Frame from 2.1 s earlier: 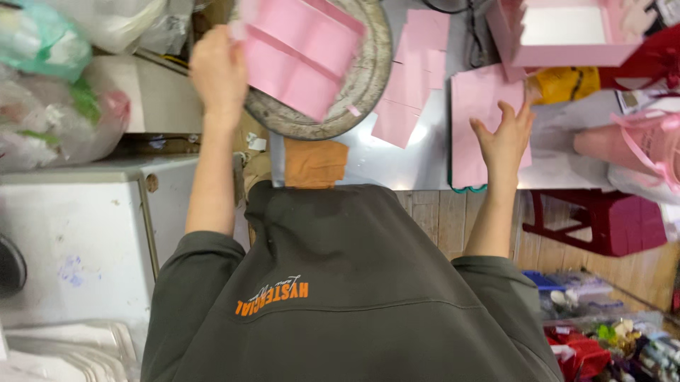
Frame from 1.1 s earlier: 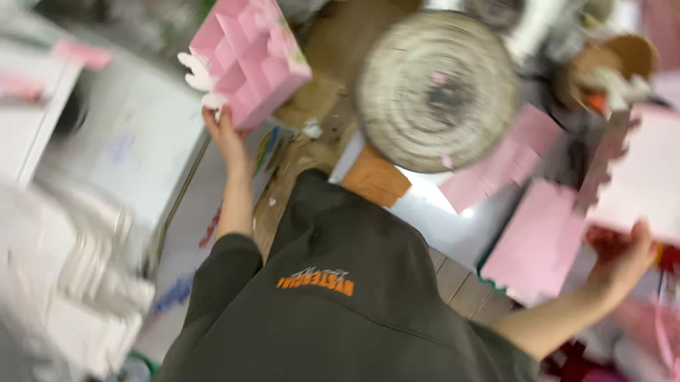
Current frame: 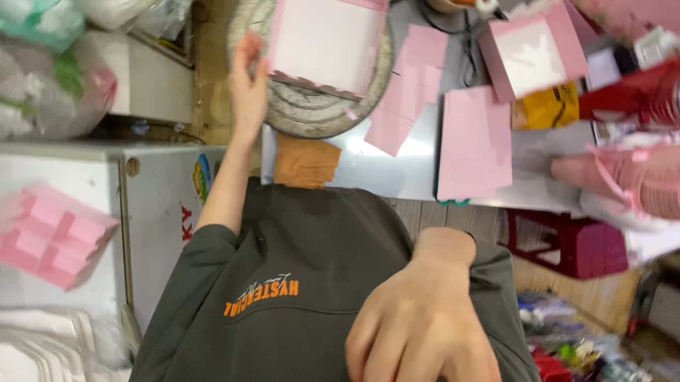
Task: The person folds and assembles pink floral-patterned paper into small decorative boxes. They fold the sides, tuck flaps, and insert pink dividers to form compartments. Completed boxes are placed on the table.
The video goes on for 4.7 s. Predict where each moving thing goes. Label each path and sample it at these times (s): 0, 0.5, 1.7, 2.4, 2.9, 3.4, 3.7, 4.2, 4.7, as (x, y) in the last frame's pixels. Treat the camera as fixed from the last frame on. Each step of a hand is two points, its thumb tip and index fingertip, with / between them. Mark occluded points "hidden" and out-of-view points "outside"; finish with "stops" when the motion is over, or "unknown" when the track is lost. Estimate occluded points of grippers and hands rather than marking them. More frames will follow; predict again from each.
large pink liner sheet with white back: (475, 143) (475, 143) (544, 80) (366, 181) (388, 80) (415, 33) (389, 84) (369, 125) (393, 113)
left hand: (265, 60)/(251, 29) (350, 127)/(354, 101) (338, 146)/(339, 116) (286, 156)/(322, 135) (319, 72)/(288, 26) (368, 116)/(350, 65) (392, 143)/(387, 106) (384, 149)/(351, 71) (387, 142)/(386, 128)
right hand: outside/(453, 374) (386, 194)/(388, 164) (549, 110)/(558, 108) (426, 146)/(405, 138) (402, 84)/(406, 88) (414, 78)/(413, 71) (376, 129)/(383, 118) (411, 180)/(370, 131) (431, 132)/(469, 104)

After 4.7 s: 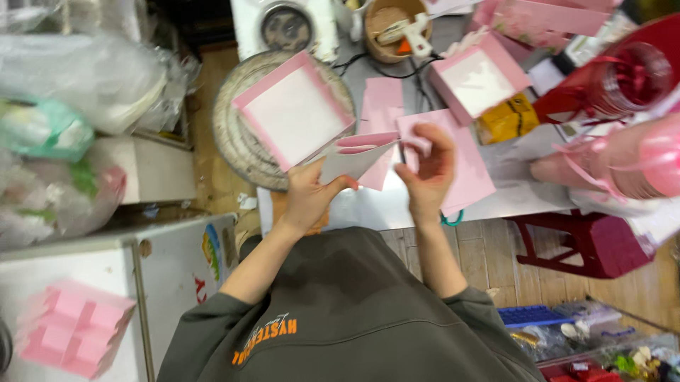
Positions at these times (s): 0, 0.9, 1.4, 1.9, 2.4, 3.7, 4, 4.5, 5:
pink scalloped box with white bottom: (294, 109) (294, 109) (294, 109) (294, 109) (294, 109) (290, 121) (281, 121) stops
large pink liner sheet with white back: (356, 156) (313, 180) (319, 170) (297, 143) (247, 127) (298, 125) (310, 125) (297, 125) (297, 125)
pink slotted divider card: (382, 111) (382, 111) (382, 111) (382, 111) (382, 111) (382, 111) (382, 111) (393, 111) (350, 128)
left hand: (357, 181)/(354, 169) (332, 171)/(329, 163) (326, 171)/(325, 160) (314, 160)/(314, 150) (321, 169)/(310, 140) (277, 174)/(277, 114) (274, 178)/(278, 117) (285, 163)/(273, 114) (340, 166)/(336, 142)
right hand: (392, 165)/(418, 136) (382, 156)/(389, 156) (397, 133)/(403, 132) (415, 116)/(426, 102) (320, 132)/(326, 123) (363, 128)/(380, 112) (353, 140)/(394, 107) (365, 129)/(408, 93) (341, 184)/(361, 105)

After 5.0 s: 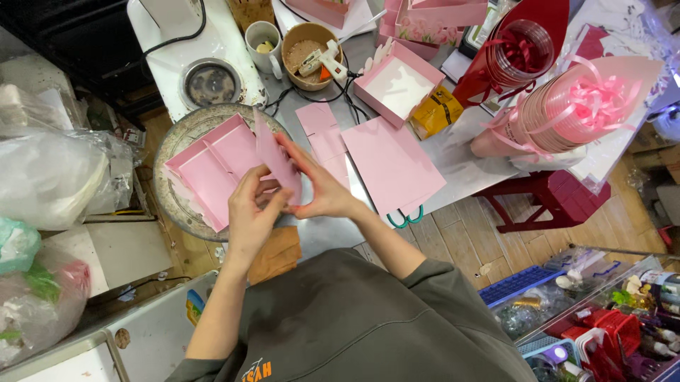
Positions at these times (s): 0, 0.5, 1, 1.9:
pink slotted divider card: (276, 157) (278, 174) (241, 184) (98, 198)
left hand: (286, 192)/(277, 172) (267, 194)/(258, 212) (235, 195)/(227, 188) (243, 191)/(221, 175)
right hand: (294, 209)/(290, 133) (275, 208)/(289, 144) (314, 180)/(350, 125) (286, 179)/(287, 169)

